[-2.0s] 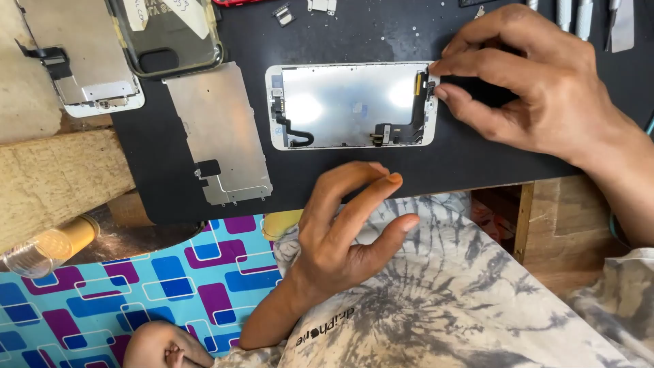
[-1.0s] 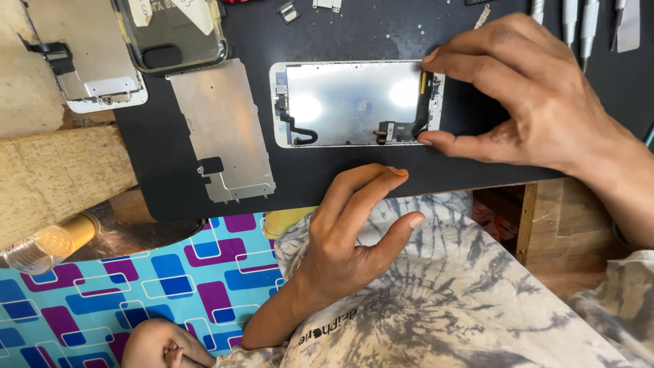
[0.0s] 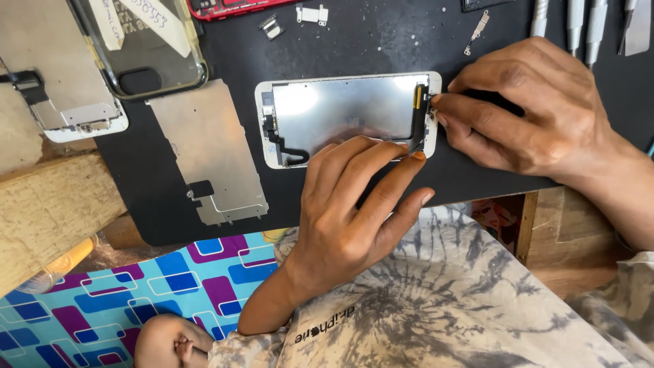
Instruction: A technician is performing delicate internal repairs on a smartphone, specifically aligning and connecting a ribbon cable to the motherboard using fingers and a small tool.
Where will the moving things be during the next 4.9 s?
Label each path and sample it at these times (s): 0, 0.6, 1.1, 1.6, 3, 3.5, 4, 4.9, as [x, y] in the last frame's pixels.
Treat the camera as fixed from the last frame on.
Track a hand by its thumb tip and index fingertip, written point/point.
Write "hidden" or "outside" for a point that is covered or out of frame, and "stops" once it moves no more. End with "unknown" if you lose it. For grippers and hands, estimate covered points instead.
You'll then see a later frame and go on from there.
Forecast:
left hand: [429, 189]/[419, 160] [419, 177]/[411, 154] [418, 174]/[410, 148] [424, 172]/[412, 141] [460, 165]/[422, 109] [456, 166]/[418, 111] [453, 173]/[426, 108] [447, 159]/[425, 103]
right hand: [438, 116]/[441, 100] [437, 108]/[443, 92] [436, 102]/[444, 86] [437, 103]/[447, 89] [441, 112]/[445, 90] [442, 116]/[439, 98] [448, 111]/[445, 104] [453, 111]/[446, 100]

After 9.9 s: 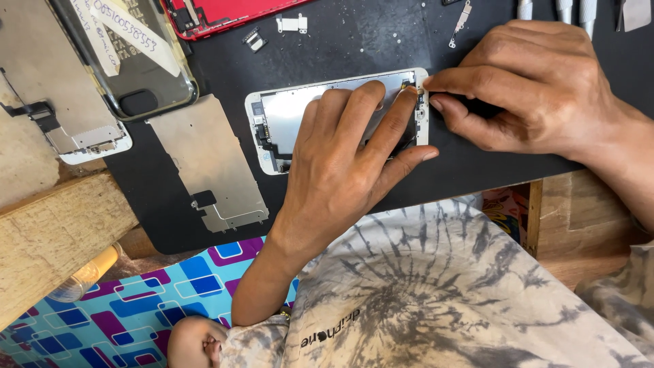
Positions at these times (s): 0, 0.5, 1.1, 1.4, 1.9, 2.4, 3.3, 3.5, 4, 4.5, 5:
left hand: [436, 150]/[407, 94] [435, 149]/[407, 94] [438, 138]/[408, 97] [440, 147]/[409, 96] [444, 164]/[409, 95] [445, 159]/[410, 95] [444, 163]/[409, 97] [445, 160]/[412, 95] [441, 167]/[412, 94] [440, 163]/[407, 91] [438, 159]/[407, 91]
right hand: [429, 93]/[431, 79] [428, 97]/[429, 85] [429, 90]/[436, 87] [435, 109]/[430, 95] [432, 104]/[429, 93] [438, 97]/[437, 88] [436, 115]/[434, 99] [436, 99]/[435, 87] [430, 96]/[430, 85] [425, 93]/[433, 82] [425, 90]/[437, 76]

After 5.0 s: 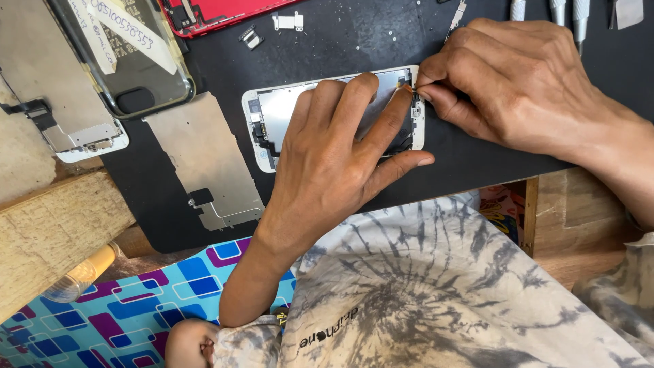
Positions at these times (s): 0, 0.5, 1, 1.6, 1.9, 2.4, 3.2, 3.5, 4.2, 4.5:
left hand: [434, 156]/[402, 88] [435, 155]/[404, 88] [436, 157]/[404, 87] [443, 160]/[405, 89] [443, 158]/[407, 91] [442, 164]/[406, 92] [451, 169]/[411, 94] [445, 169]/[410, 88] [446, 176]/[408, 91] [418, 156]/[401, 103]
right hand: [421, 89]/[433, 75] [422, 87]/[434, 74] [425, 92]/[430, 85] [425, 91]/[432, 82] [424, 89]/[431, 83] [428, 101]/[428, 92] [428, 91]/[434, 87] [431, 98]/[427, 91] [433, 91]/[437, 84] [429, 98]/[421, 66]

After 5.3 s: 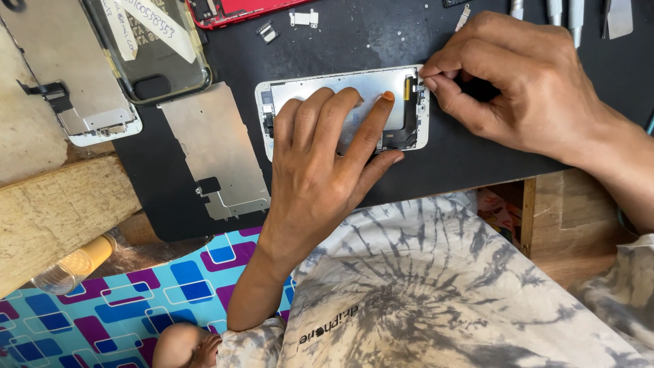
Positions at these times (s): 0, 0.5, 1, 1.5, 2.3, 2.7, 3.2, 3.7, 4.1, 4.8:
left hand: [402, 144]/[384, 99] [403, 143]/[382, 99] [403, 143]/[381, 99] [400, 140]/[381, 97] [398, 142]/[383, 96] [398, 143]/[382, 96] [398, 143]/[383, 97] [398, 144]/[382, 98] [398, 141]/[381, 96] [400, 149]/[378, 71]
right hand: [430, 78]/[436, 75] [426, 80]/[438, 76] [427, 75]/[434, 71] [426, 95]/[431, 79] [427, 85]/[437, 82] [427, 75]/[437, 72] [428, 78]/[439, 74] [428, 75]/[437, 73] [430, 87]/[438, 80] [431, 78]/[437, 73]

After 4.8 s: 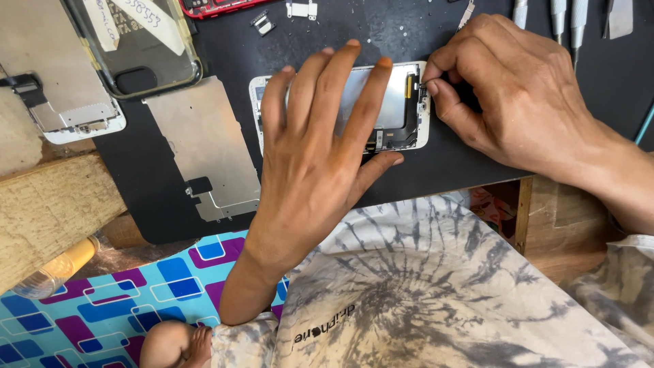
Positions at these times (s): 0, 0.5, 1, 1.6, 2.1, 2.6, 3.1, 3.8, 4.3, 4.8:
left hand: [400, 148]/[381, 67] [395, 143]/[383, 81] [413, 136]/[409, 85] [419, 143]/[408, 82] [426, 142]/[416, 74] [428, 139]/[415, 74] [425, 138]/[416, 75] stops
right hand: [434, 75]/[440, 70] [433, 76]/[443, 70] [430, 81]/[442, 73] [433, 80]/[444, 74] [435, 85]/[442, 74] [435, 96]/[442, 81] [432, 81]/[443, 74] [433, 85]/[446, 73] [434, 88]/[445, 74] [436, 99]/[435, 78]

